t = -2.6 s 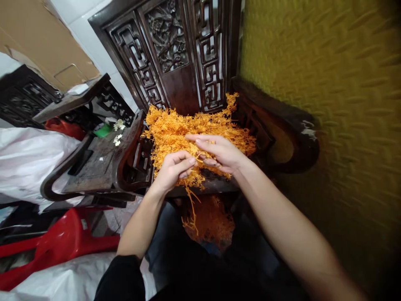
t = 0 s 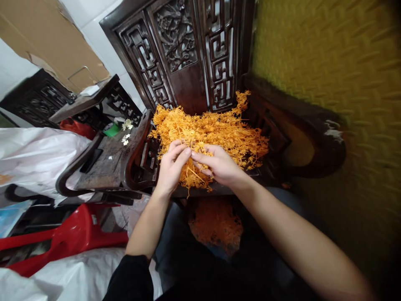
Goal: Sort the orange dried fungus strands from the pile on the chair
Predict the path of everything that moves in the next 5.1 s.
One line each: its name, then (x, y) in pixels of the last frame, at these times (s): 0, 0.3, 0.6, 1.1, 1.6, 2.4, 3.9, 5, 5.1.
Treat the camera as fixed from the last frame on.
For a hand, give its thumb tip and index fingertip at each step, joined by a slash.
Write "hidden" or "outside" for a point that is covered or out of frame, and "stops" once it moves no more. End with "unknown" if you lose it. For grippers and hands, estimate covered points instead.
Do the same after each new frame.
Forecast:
orange branching sprig: (190, 163) (187, 155) (138, 134) (190, 162) (188, 168) (182, 173) (175, 165) (182, 169) (182, 168)
handful of small orange pieces: hidden (204, 153) (233, 138) (213, 155) (218, 149) (257, 130) (215, 155) (210, 153) (207, 156)
left hand: (192, 150)/(192, 152) (190, 149)/(188, 154) (162, 141)/(162, 147) (186, 149)/(185, 153) (194, 157)/(192, 162) (191, 156)/(190, 160) (174, 139)/(161, 146) (188, 151)/(188, 150) (191, 149)/(183, 150)
right hand: (189, 154)/(193, 158) (188, 153)/(190, 145) (233, 120)/(233, 135) (203, 141)/(203, 139) (202, 139)/(205, 143) (241, 116)/(238, 128) (198, 149)/(201, 154) (190, 152)/(194, 155) (187, 157)/(193, 162)

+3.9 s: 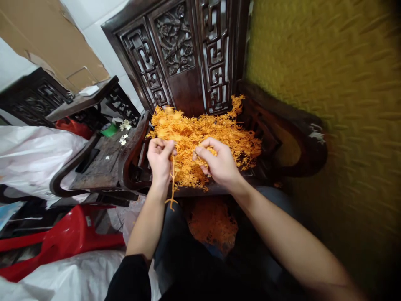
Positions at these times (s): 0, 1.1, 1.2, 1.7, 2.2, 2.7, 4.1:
orange branching sprig: (172, 163) (179, 167) (178, 166) (146, 138) (173, 164) (143, 139) (168, 165)
handful of small orange pieces: (210, 154) (205, 152) (203, 155) (198, 162) (202, 156) (208, 159) (231, 144)
left hand: (172, 138)/(159, 145) (185, 150)/(185, 149) (187, 148)/(180, 149) (156, 133)/(147, 147) (179, 147)/(177, 143) (155, 138)/(149, 144) (176, 149)/(168, 154)
right hand: (194, 148)/(197, 152) (186, 150)/(190, 154) (184, 155)/(189, 160) (183, 165)/(191, 166) (190, 145)/(190, 151) (197, 144)/(198, 156) (226, 121)/(231, 133)

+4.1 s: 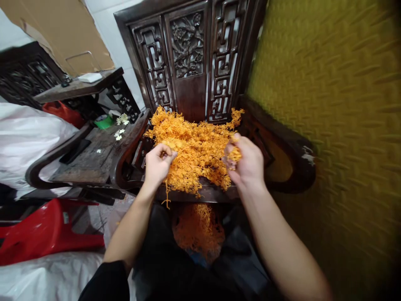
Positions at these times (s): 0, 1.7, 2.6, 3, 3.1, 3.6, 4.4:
orange branching sprig: (167, 167) (174, 184) (169, 192) (170, 181) (169, 179) (175, 178) (218, 217)
handful of small orange pieces: (234, 155) (202, 169) (224, 155) (215, 162) (213, 162) (207, 164) (248, 141)
left hand: (177, 152)/(168, 156) (200, 178)/(189, 173) (188, 189)/(176, 181) (188, 171)/(178, 168) (186, 169)/(178, 167) (187, 165)/(180, 163) (222, 234)/(225, 207)
right hand: (233, 132)/(235, 144) (199, 155)/(199, 158) (219, 138)/(221, 147) (197, 160)/(201, 166) (196, 161)/(199, 167) (193, 162)/(191, 165) (240, 134)/(240, 144)

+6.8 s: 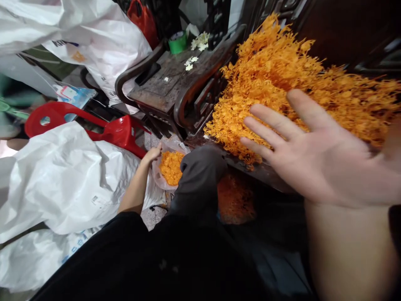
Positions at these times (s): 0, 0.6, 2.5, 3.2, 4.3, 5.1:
orange branching sprig: hidden hidden (363, 69) (307, 115) (303, 119) (294, 126)
right hand: outside/(299, 92) (301, 121)/(295, 114) (376, 64)/(367, 54) (357, 85)/(341, 87) outside/(400, 65) outside

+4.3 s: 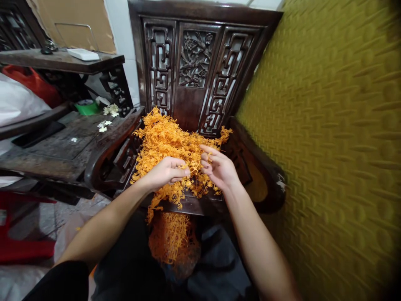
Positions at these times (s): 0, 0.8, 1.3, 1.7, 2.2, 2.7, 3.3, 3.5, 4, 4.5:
orange branching sprig: (182, 180) (176, 190) (171, 178) (174, 165) (159, 154) (177, 175) (185, 166) (182, 191) (169, 160) (154, 160)
left hand: (194, 172)/(180, 176) (189, 165)/(183, 171) (179, 146)/(172, 155) (177, 153)/(177, 157) (166, 136)/(164, 142) (170, 137)/(169, 143) (190, 160)/(183, 148) (197, 169)/(189, 160) (181, 153)/(176, 152) (184, 163)/(192, 162)
right hand: (208, 158)/(203, 149) (208, 145)/(210, 155) (187, 159)/(187, 169) (192, 157)/(185, 151) (199, 163)/(203, 174) (180, 164)/(175, 161) (195, 156)/(192, 163) (201, 151)/(196, 160) (220, 147)/(214, 156) (194, 155)/(190, 165)

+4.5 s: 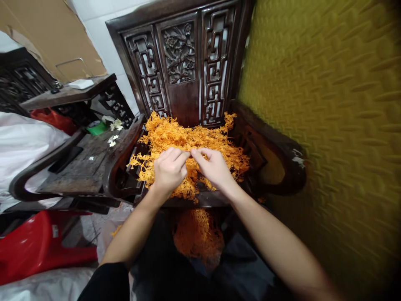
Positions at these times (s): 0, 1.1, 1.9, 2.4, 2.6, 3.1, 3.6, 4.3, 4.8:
orange branching sprig: (157, 163) (177, 144) (186, 165) (183, 145) (188, 147) (174, 137) (183, 145) (182, 156) (178, 137)
handful of small orange pieces: hidden hidden hidden hidden hidden (218, 150) (203, 159) (229, 145) (231, 145)
left hand: (185, 160)/(194, 157) (183, 154)/(182, 137) (185, 170)/(181, 164) (190, 161)/(185, 150) (194, 163)/(189, 155) (178, 152)/(173, 144) (190, 157)/(185, 142) (184, 164)/(178, 155) (182, 159)/(172, 153)
right hand: (192, 150)/(192, 160) (180, 165)/(181, 162) (207, 153)/(208, 148) (183, 161)/(190, 161) (187, 156)/(194, 165) (206, 146)/(202, 143) (190, 155)/(193, 162) (216, 135)/(218, 143) (215, 137)/(221, 148)

